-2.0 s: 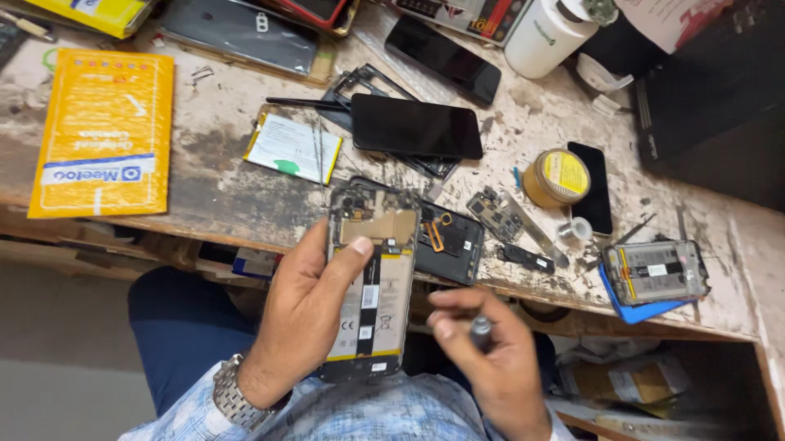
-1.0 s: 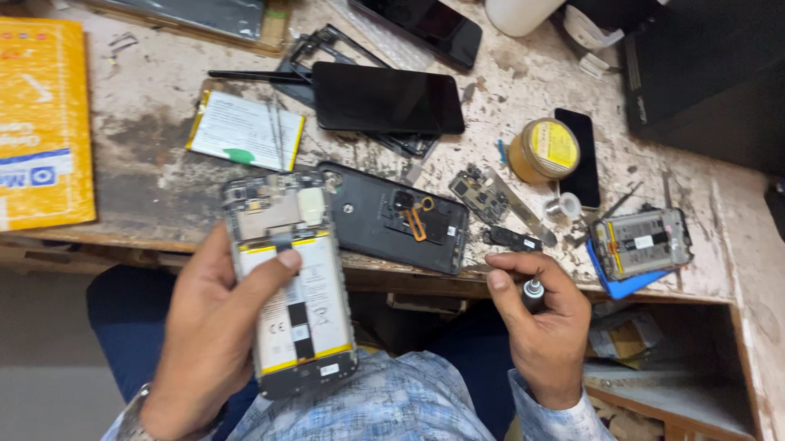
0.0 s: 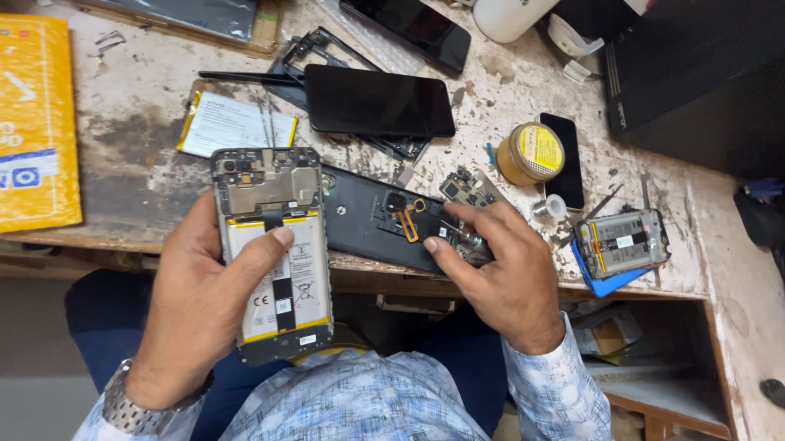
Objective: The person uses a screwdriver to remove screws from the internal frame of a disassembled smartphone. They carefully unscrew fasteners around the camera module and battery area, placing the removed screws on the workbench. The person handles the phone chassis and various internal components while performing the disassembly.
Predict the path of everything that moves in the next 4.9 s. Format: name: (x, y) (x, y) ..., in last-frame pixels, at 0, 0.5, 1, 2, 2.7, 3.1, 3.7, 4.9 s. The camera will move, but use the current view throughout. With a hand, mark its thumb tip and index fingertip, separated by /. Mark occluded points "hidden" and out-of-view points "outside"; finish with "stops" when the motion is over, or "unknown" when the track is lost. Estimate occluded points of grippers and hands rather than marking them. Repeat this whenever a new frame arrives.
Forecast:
opened smartphone chassis with exposed battery: (272, 255) (275, 260) (261, 260) (294, 263) (298, 262) (326, 282) (350, 298) (360, 297)
silver precision screwdriver: (469, 241) (466, 237) (459, 229) (468, 230) (497, 217) (498, 225) (451, 243) (449, 225)
black motherboard cover with camera lens: (408, 216) (408, 216) (426, 217) (415, 213) (442, 192) (415, 209) (362, 240) (372, 238)
left hand: (283, 234)/(279, 198) (285, 241)/(284, 201) (271, 245)/(261, 209) (300, 246)/(298, 215) (307, 245)/(305, 211) (332, 262)/(326, 204) (349, 251)/(369, 248) (359, 247)/(370, 216)
right hand: (433, 243)/(451, 208) (425, 254)/(446, 217) (421, 248)/(448, 209) (431, 228)/(456, 207) (462, 211)/(484, 180) (454, 227)/(460, 188) (409, 240)/(407, 216) (423, 227)/(407, 214)

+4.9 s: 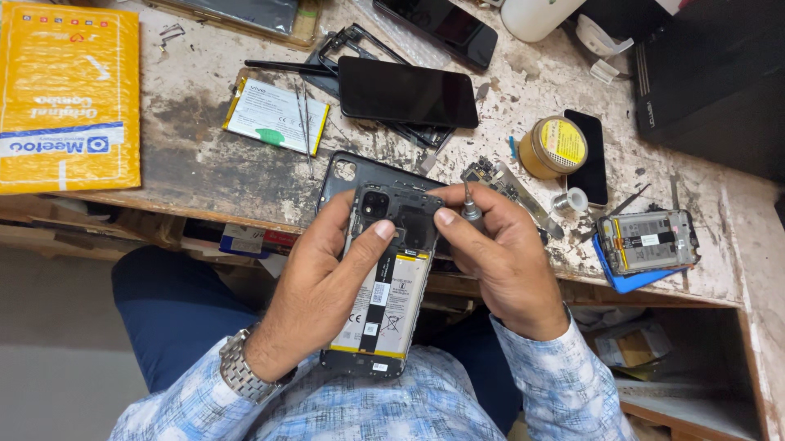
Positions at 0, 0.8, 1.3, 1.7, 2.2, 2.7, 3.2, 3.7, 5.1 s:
opened smartphone chassis with exposed battery: (381, 279) (381, 277) (369, 262) (376, 267) (394, 287) (399, 270) (398, 272) (375, 306) (341, 239)
silver precision screwdriver: (471, 214) (468, 218) (447, 283) (469, 249) (476, 222) (478, 236) (474, 236) (461, 224) (508, 212)
black motherboard cover with camera lens: (397, 216) (392, 210) (372, 192) (380, 201) (403, 231) (404, 248) (403, 248) (406, 237) (350, 169)
left hand: (383, 229)/(395, 202) (390, 224)/(396, 201) (368, 201)/(374, 182) (377, 212)/(380, 190) (403, 248)/(398, 222) (413, 270)/(408, 238) (414, 272)/(407, 244) (408, 260)/(399, 233) (353, 182)/(370, 160)
right hand: (446, 215)/(430, 203) (435, 229)/(424, 207) (407, 294)/(411, 241) (434, 255)/(430, 221) (443, 219)/(436, 219) (437, 244)/(430, 236) (428, 244)/(427, 238) (413, 239)/(417, 212) (468, 222)/(464, 207)

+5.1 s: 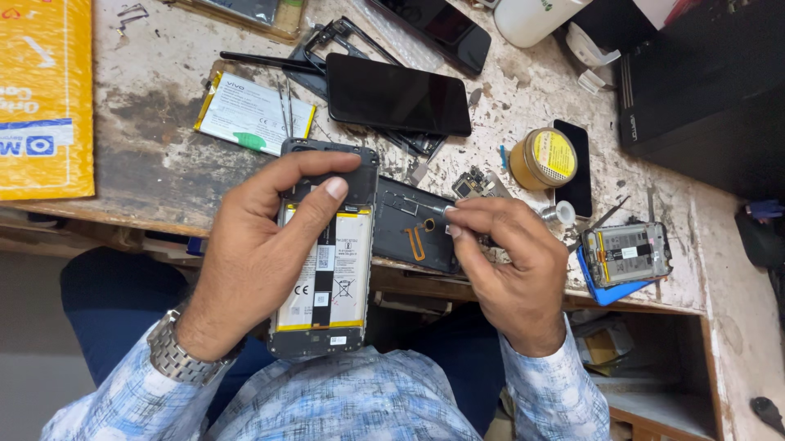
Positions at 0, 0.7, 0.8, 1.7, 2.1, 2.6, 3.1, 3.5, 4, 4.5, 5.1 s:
silver precision screwdriver: (497, 220) (440, 206) (438, 210) (433, 219) (436, 218) (437, 216) (436, 216) (446, 216) (435, 232) (425, 228) (429, 220)
black motherboard cover with camera lens: (336, 175) (340, 168) (340, 168) (341, 169) (344, 167) (346, 169) (349, 172) (350, 182) stops
left hand: (339, 189)/(358, 166) (366, 210)/(372, 191) (365, 209)/(372, 193) (358, 201)/(367, 196) (354, 195)/(368, 192) (356, 198)/(367, 192) (356, 200)/(367, 199) (356, 200)/(362, 135) (346, 200)/(336, 119) (352, 201)/(339, 117) (347, 201)/(326, 121)
right hand: (457, 229)/(453, 215) (437, 230)/(444, 216) (430, 231)/(437, 217) (425, 237)/(432, 223) (424, 237)/(431, 224) (431, 237)/(436, 224) (438, 238)/(435, 226) (446, 233)/(455, 222) (446, 253)/(443, 240) (432, 245)/(427, 196) (433, 239)/(436, 199)

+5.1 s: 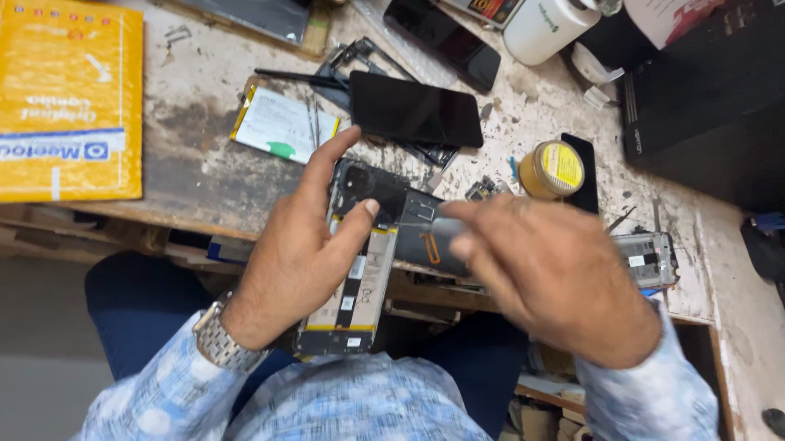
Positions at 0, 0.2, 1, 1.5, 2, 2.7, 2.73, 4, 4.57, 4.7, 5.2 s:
opened smartphone chassis with exposed battery: (357, 260) (353, 259) (353, 253) (353, 257) (344, 249) (349, 253) stops
silver precision screwdriver: (449, 229) (444, 227) (446, 217) (436, 222) (513, 199) (479, 212) (479, 211) (456, 216) (453, 220) stops
black motherboard cover with camera lens: (372, 192) (367, 192) (367, 184) (365, 188) (346, 175) (356, 180) (356, 180) (361, 175) stops
left hand: (369, 209)/(351, 133) (369, 205)/(349, 130) (364, 204)/(347, 128) (365, 203)/(344, 125) (348, 194)/(323, 112) (356, 195)/(355, 160) (356, 195)/(357, 163) (373, 202)/(379, 196) (370, 201)/(375, 193) (371, 202)/(375, 193) (374, 207)/(376, 197)
right hand: (453, 247)/(456, 209) (452, 249)/(455, 210) (447, 234)/(436, 180) (432, 236)/(425, 211) (494, 201)/(504, 180) (468, 218)/(471, 199) (467, 217)/(472, 198) (443, 227)/(461, 204) (441, 231)/(455, 208) (440, 230)/(455, 209) (441, 232)/(459, 214)

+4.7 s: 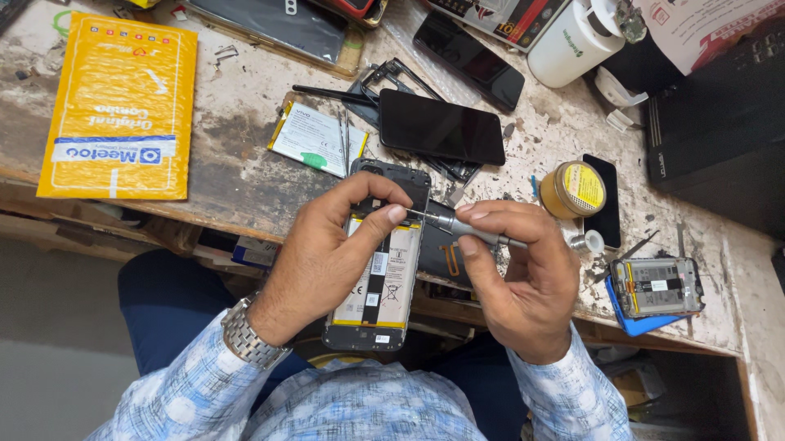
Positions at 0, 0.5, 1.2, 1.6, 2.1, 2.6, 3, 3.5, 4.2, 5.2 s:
opened smartphone chassis with exposed battery: (381, 256) (380, 258) (377, 263) (375, 266) (374, 267) (373, 265) (372, 268) (371, 268) (372, 270) (369, 248)
silver precision screwdriver: (478, 232) (476, 233) (474, 201) (448, 189) (427, 179) (424, 176) (421, 172) (397, 178) hidden (506, 255)
black motherboard cover with camera lens: (392, 185) (395, 186) (394, 201) (396, 203) (393, 204) (393, 202) (391, 205) (387, 207) (381, 204) (386, 184)
left hand: (400, 211)/(403, 203) (402, 216)/(404, 207) (395, 221)/(370, 126) (396, 225)/(369, 127) (394, 224)/(371, 133) (390, 228)/(369, 140) (392, 230)/(370, 142) (391, 226)/(365, 141) (392, 224)/(362, 142) (386, 244)/(377, 167)
right hand: (464, 241)/(480, 221) (465, 242)/(484, 225) (463, 211)/(477, 191) (435, 197)/(443, 176) (418, 201)/(422, 155) (429, 181)/(467, 185) (416, 180)/(451, 162) (412, 200)/(391, 159) (391, 201)/(361, 157) (470, 252)/(468, 231)

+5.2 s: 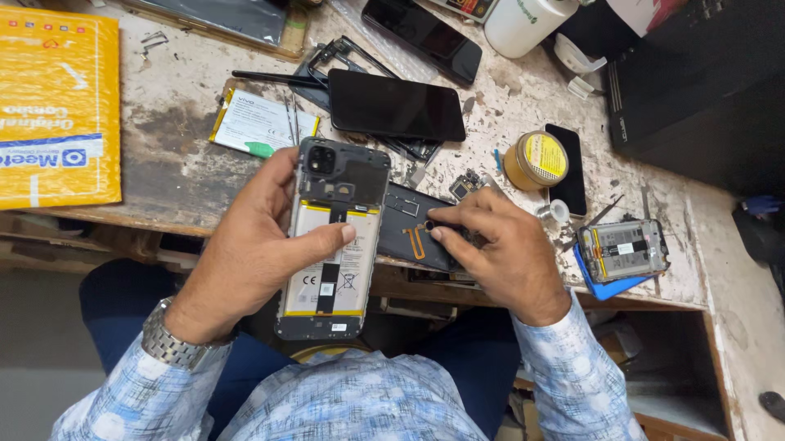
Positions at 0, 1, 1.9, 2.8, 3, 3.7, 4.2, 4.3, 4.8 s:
opened smartphone chassis with exposed battery: (334, 240) (340, 240) (353, 242) (346, 245) stops
silver precision screwdriver: (476, 235) (469, 240) (425, 192) (421, 211) (420, 212) (419, 212) hidden hidden hidden
fingerprint sensor with orange flex cable: (418, 239) (416, 247) (330, 212) (325, 221) (326, 222) (325, 219) (319, 216) stops
left hand: (349, 235)/(335, 156) (348, 230)/(317, 129) (304, 213)/(321, 142) (321, 204)/(333, 147) (321, 205)/(336, 148) (316, 207)/(334, 149) (315, 199)/(327, 150) stops
right hand: (439, 235)/(437, 214) (431, 241)/(430, 222) (369, 198)/(368, 184) (368, 209)/(367, 195) (368, 212)/(366, 195) (367, 210)/(365, 195) (356, 210)/(355, 178) (347, 221)/(333, 193) (358, 226)/(326, 202)

